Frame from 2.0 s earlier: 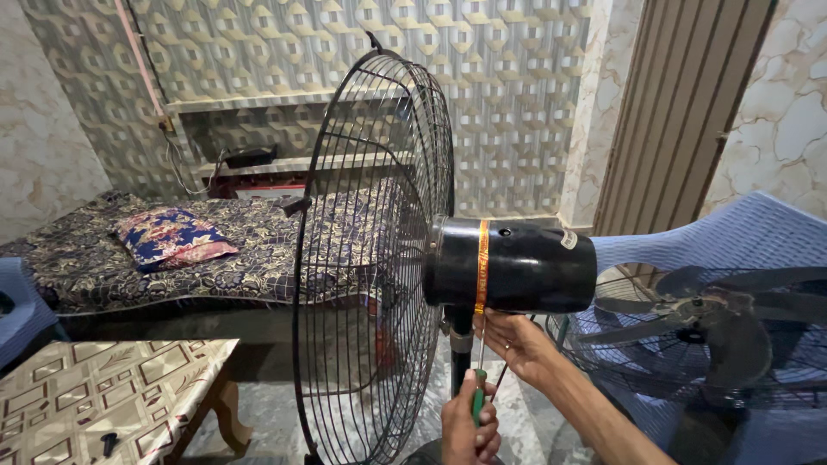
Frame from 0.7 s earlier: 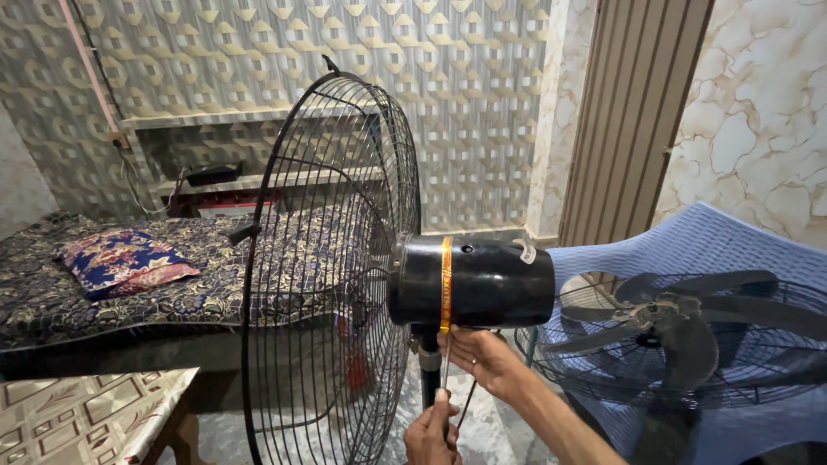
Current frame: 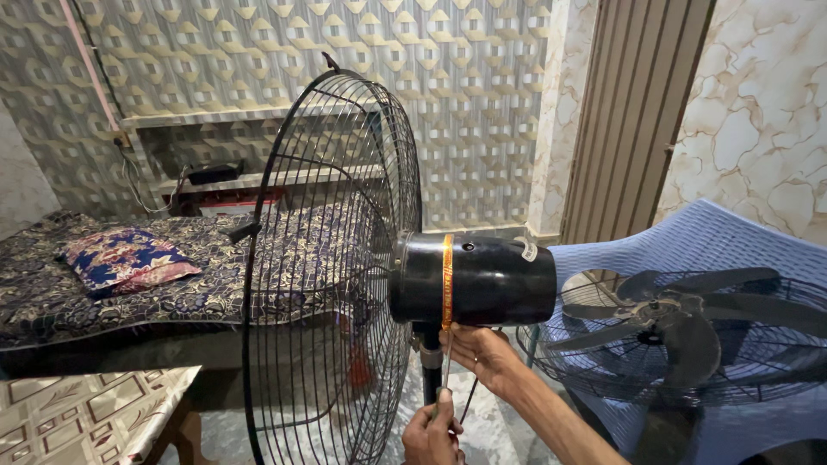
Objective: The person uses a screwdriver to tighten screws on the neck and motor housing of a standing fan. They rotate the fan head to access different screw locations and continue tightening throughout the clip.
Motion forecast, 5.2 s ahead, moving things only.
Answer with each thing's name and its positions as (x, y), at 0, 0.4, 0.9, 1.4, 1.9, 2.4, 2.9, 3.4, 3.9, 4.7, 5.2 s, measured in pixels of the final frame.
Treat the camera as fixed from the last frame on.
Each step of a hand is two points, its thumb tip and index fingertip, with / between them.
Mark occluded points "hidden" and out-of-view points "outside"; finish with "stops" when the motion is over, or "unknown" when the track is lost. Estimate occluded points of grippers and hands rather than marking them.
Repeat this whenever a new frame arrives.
left hand: (446, 393)/(454, 417) (439, 394)/(464, 409) (454, 388)/(461, 409) (441, 382)/(470, 400) (452, 384)/(456, 405) (445, 381)/(465, 401) (458, 382)/(460, 402) (444, 381)/(469, 400) (448, 380)/(468, 402) (453, 383)/(461, 405) (445, 380)/(467, 398)

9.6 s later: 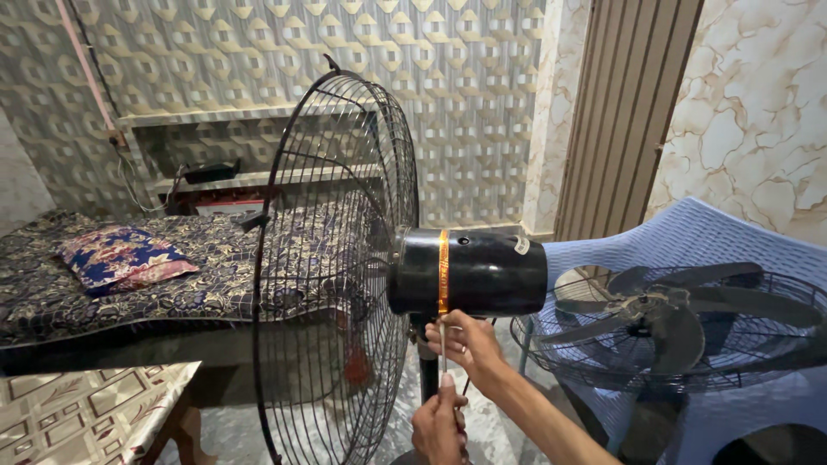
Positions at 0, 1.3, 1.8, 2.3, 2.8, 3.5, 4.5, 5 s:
green-handled screwdriver: (443, 368) (401, 292) (412, 266) (510, 259) (487, 233) (410, 157) (367, 134) (302, 111)
small screw: hidden hidden hidden (371, 261) (352, 237) (275, 181) (246, 161) (192, 143)
left hand: (447, 377)/(467, 405) (413, 300)/(419, 305) (430, 264)/(419, 253) (491, 299)/(474, 299) (474, 273)/(456, 266) (404, 206)/(380, 203) (367, 185)/(348, 176) (305, 162)/(286, 158)
right hand: (449, 319)/(438, 324) (413, 239)/(400, 237) (414, 244)/(387, 242) (381, 255)/(367, 253) (364, 231)/(356, 237) (299, 178)/(287, 194) (264, 151)/(251, 167) (208, 132)/(200, 150)

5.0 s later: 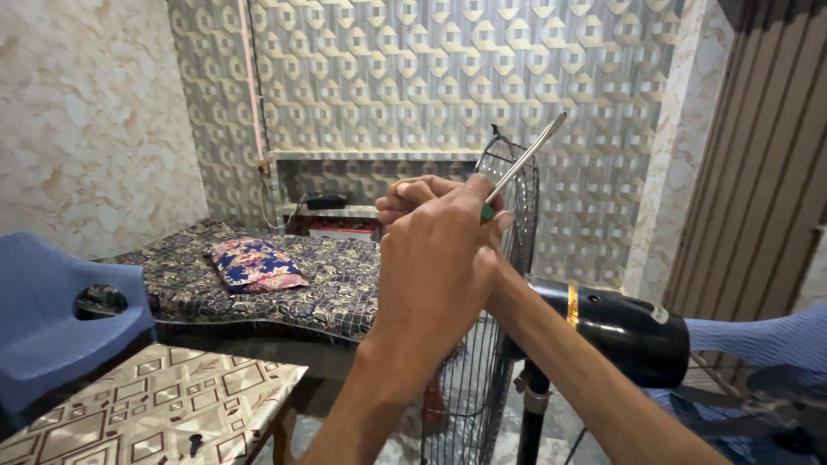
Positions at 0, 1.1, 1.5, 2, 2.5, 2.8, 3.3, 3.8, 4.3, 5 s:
green-handled screwdriver: (510, 174) (373, 166) (297, 204) (248, 283) (241, 320) (238, 334) (230, 326) (219, 335) (215, 361) (208, 413)
left hand: (505, 217)/(486, 212) (370, 207)/(357, 195) (295, 238)/(287, 232) (251, 306)/(240, 303) (244, 343)/(235, 343) (242, 351)/(233, 350) (235, 347)/(227, 345) (224, 352)/(217, 353) (217, 385)/(211, 387) (210, 431)/(202, 432)
right hand: (411, 181)/(396, 194) (333, 176)/(298, 199) (255, 249)/(245, 248) (255, 294)/(234, 304) (244, 337)/(229, 347) (234, 357)/(223, 360) (224, 355)/(214, 355) (230, 363)/(224, 364) (225, 401)/(224, 402) (215, 441)/(230, 448)

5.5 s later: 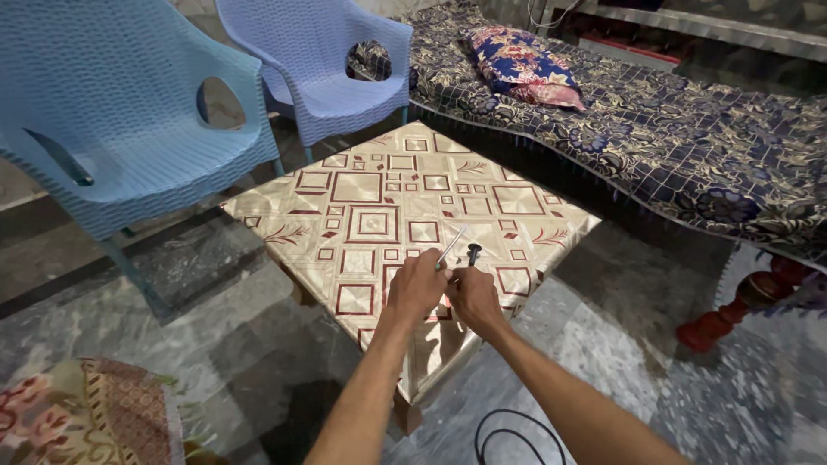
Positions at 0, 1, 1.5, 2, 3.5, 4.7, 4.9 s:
green-handled screwdriver: (447, 251) (439, 271) (434, 270) (413, 271) outside outside outside
small screw: hidden hidden (454, 278) (462, 261) hidden hidden hidden
left hand: (448, 270)/(440, 264) (442, 289)/(431, 287) (436, 291)/(426, 289) (422, 285)/(415, 288) (806, 155)/(747, 91) unknown
right hand: (445, 277)/(451, 284) (447, 281)/(453, 277) (452, 281)/(457, 273) (427, 290)/(428, 286) outside outside outside

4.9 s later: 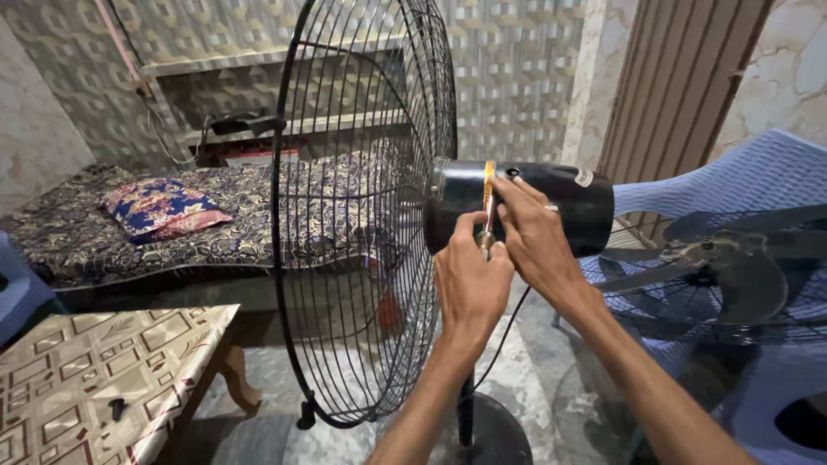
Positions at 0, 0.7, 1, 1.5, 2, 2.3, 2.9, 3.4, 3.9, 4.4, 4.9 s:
green-handled screwdriver: (487, 230) (513, 226) (517, 229) (516, 241) (508, 230) (483, 216) (527, 215) (524, 206) (515, 201) (504, 194) (485, 188)
black standing fan: (448, 209) (448, 209) (503, 205) (506, 214) (508, 214) (502, 215) (516, 203) (531, 205) stops
left hand: (496, 243)/(484, 219) (519, 242)/(509, 221) (521, 249)/(511, 222) (517, 263)/(511, 235) (501, 255)/(502, 228) (477, 242)/(486, 210) (518, 239)/(523, 213) (511, 232)/(513, 207) (507, 217)/(506, 198) (488, 211)/(494, 190) (471, 204)/(479, 184)
right hand: (502, 209)/(494, 176) (537, 231)/(540, 174) (544, 247)/(553, 170) (570, 252)/(586, 176) (555, 249)/(590, 177) (523, 247)/(581, 180) (574, 223)/(594, 193) (540, 220)/(596, 198) (517, 220)/(564, 198) (490, 241)/(541, 214) (458, 240)/(519, 210)

